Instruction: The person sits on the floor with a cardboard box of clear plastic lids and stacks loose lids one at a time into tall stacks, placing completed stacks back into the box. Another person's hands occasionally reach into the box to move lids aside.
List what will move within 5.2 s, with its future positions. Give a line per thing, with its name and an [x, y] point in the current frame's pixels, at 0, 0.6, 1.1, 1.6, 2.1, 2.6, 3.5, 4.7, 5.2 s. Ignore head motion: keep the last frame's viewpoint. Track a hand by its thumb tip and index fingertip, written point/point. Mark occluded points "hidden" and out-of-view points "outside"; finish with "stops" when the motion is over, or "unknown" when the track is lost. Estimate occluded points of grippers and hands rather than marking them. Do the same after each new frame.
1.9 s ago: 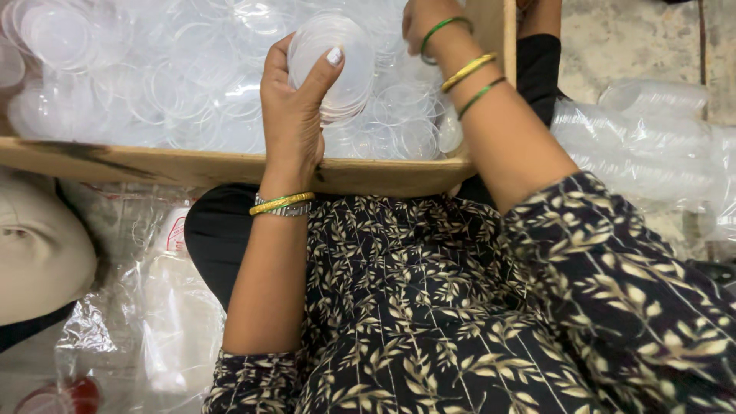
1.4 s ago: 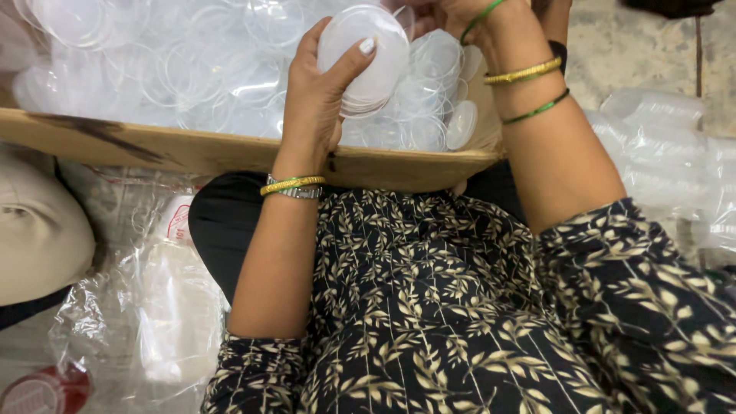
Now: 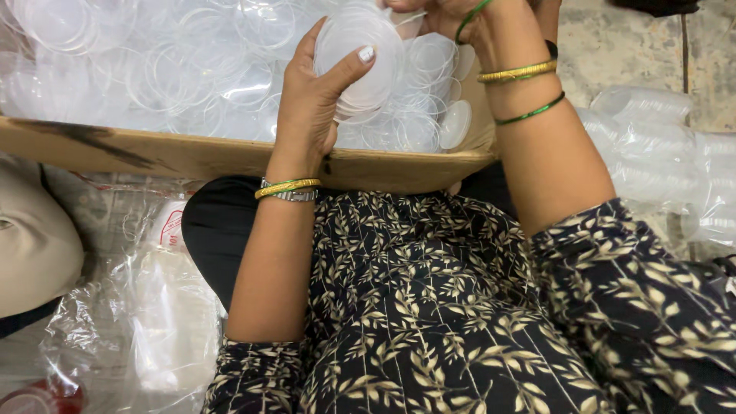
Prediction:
stack of clear plastic lids: [358, 62] [348, 47] [347, 55] [352, 55] [340, 55] [351, 63] [342, 64] [355, 67] [352, 58]
single clear plastic lid: hidden hidden outside outside outside [361, 25] hidden hidden hidden
left hand: [367, 57]/[339, 17] [359, 38]/[330, 8] [358, 46]/[327, 15] [355, 47]/[331, 17] [336, 42]/[328, 16] [348, 49]/[338, 22] [343, 51]/[324, 24] [356, 51]/[334, 26] [355, 44]/[337, 21]
right hand: outside [425, 61]/[439, 21] outside outside outside outside/[387, 19] [420, 117]/[404, 70] unknown

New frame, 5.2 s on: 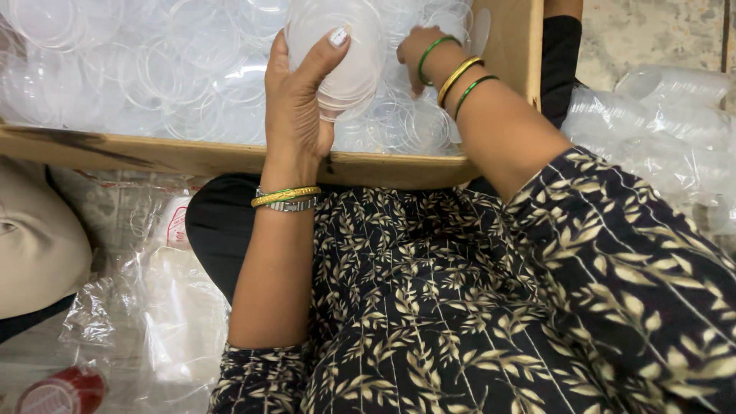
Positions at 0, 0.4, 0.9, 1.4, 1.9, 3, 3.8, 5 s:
stack of clear plastic lids: [336, 55] [341, 63] [636, 276] [674, 323] [692, 242] [721, 282] [655, 237] [635, 226]
clear plastic sleeve bag: hidden hidden [582, 167] [582, 167] [600, 159] [613, 200] [616, 243] [639, 240]
left hand: [336, 41]/[319, 10] [346, 56]/[314, 5] [556, 259]/[545, 179] [587, 257]/[579, 224] [656, 195]/[654, 169] [605, 274]/[652, 258] [597, 294]/[609, 296] [532, 196]/[551, 180]

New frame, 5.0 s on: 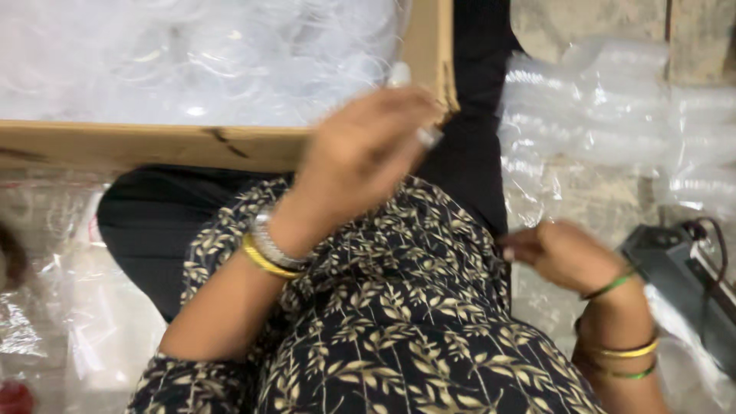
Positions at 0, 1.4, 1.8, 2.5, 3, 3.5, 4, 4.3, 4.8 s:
stack of clear plastic lids: hidden outside outside [148, 5] [172, 27] [140, 10] [144, 22] [144, 25] [148, 27]
left hand: [411, 141]/[424, 116] [191, 3]/outside outside outside outside outside [128, 3]/outside [128, 5]/outside [143, 6]/outside
right hand: [510, 252]/[504, 244] outside outside outside outside [241, 78]/[257, 52] [246, 35]/[264, 32] [245, 78]/[253, 35] [297, 19]/outside

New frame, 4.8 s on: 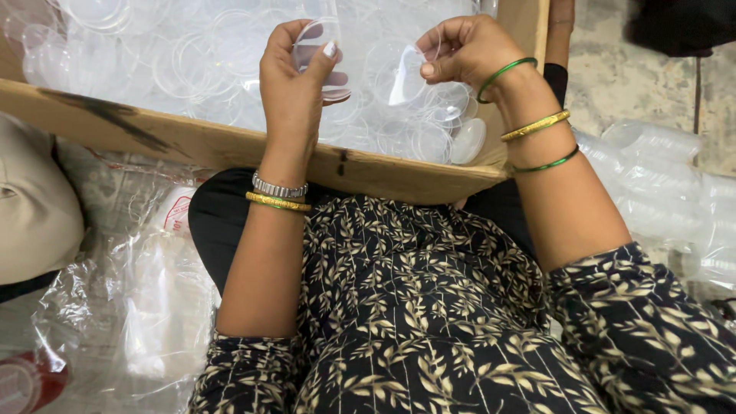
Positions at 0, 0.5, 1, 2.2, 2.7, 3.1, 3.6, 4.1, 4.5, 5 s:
stack of clear plastic lids: [327, 60] [360, 65] [339, 67] [346, 69] [357, 62] [369, 66] [380, 65] [341, 59] [367, 74] [387, 81]
left hand: [333, 45]/[318, 26] [354, 53]/[333, 10] [349, 56]/[336, 19] [357, 65]/[344, 37] [367, 52]/[353, 33] [375, 58]/[363, 36] [388, 66]/[373, 35] [348, 48]/[300, 14] [376, 64]/[362, 33] [394, 79]/[380, 45]
right hand: [426, 71]/[424, 50] [415, 43]/[412, 53] [445, 118]/[441, 71] [406, 127]/[428, 96] [402, 91]/[405, 78] [436, 40]/[429, 28] [445, 42]/[423, 13] unknown

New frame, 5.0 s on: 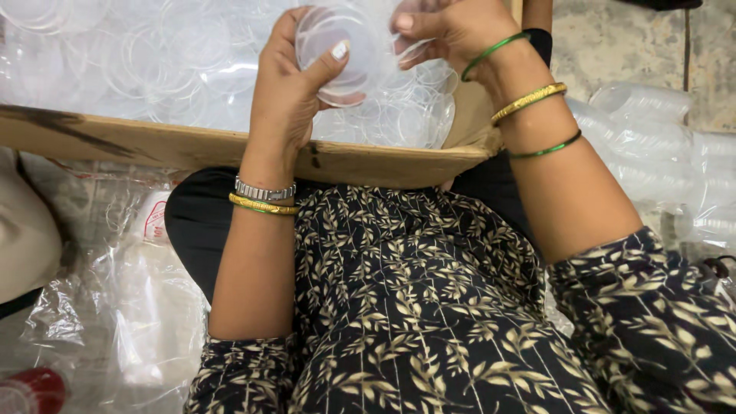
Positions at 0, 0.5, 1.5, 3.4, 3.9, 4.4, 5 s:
stack of clear plastic lids: [338, 53] [282, 16] [274, 9] outside outside stops
left hand: [344, 50]/[326, 13] [303, 30]/outside [291, 18]/outside [290, 16]/outside [303, 18]/outside [305, 15]/outside [302, 7]/outside
right hand: [399, 23]/[396, 25] outside [412, 55]/[408, 51] unknown

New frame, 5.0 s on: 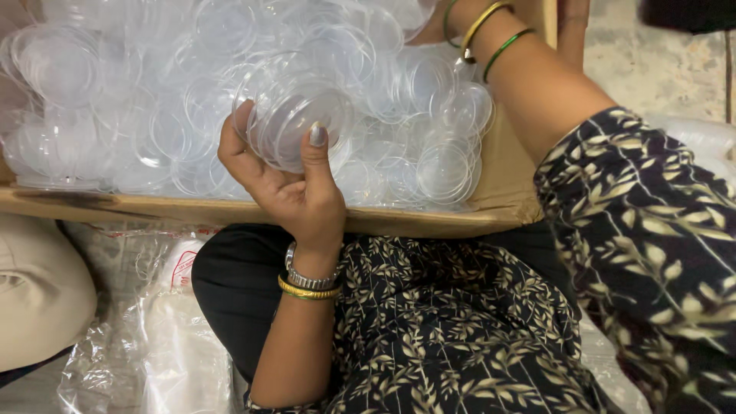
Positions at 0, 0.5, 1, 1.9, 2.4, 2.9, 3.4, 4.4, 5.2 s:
stack of clear plastic lids: [297, 115] [299, 124] [304, 121] [439, 333] [446, 343] [443, 357] [419, 333] [425, 355] [417, 336]
single clear plastic lid: hidden hidden hidden [434, 154] [490, 180] [495, 314] hidden hidden hidden
left hand: [316, 129]/[251, 113] [317, 140]/[252, 123] [325, 136]/[262, 122] [413, 348]/[414, 283] [419, 350]/[435, 303] [421, 380]/[433, 310] [399, 345]/[401, 288] [405, 363]/[416, 305] [397, 339]/[402, 288]
right hand: [387, 36]/[417, 16] [430, 73]/[435, 64] unknown

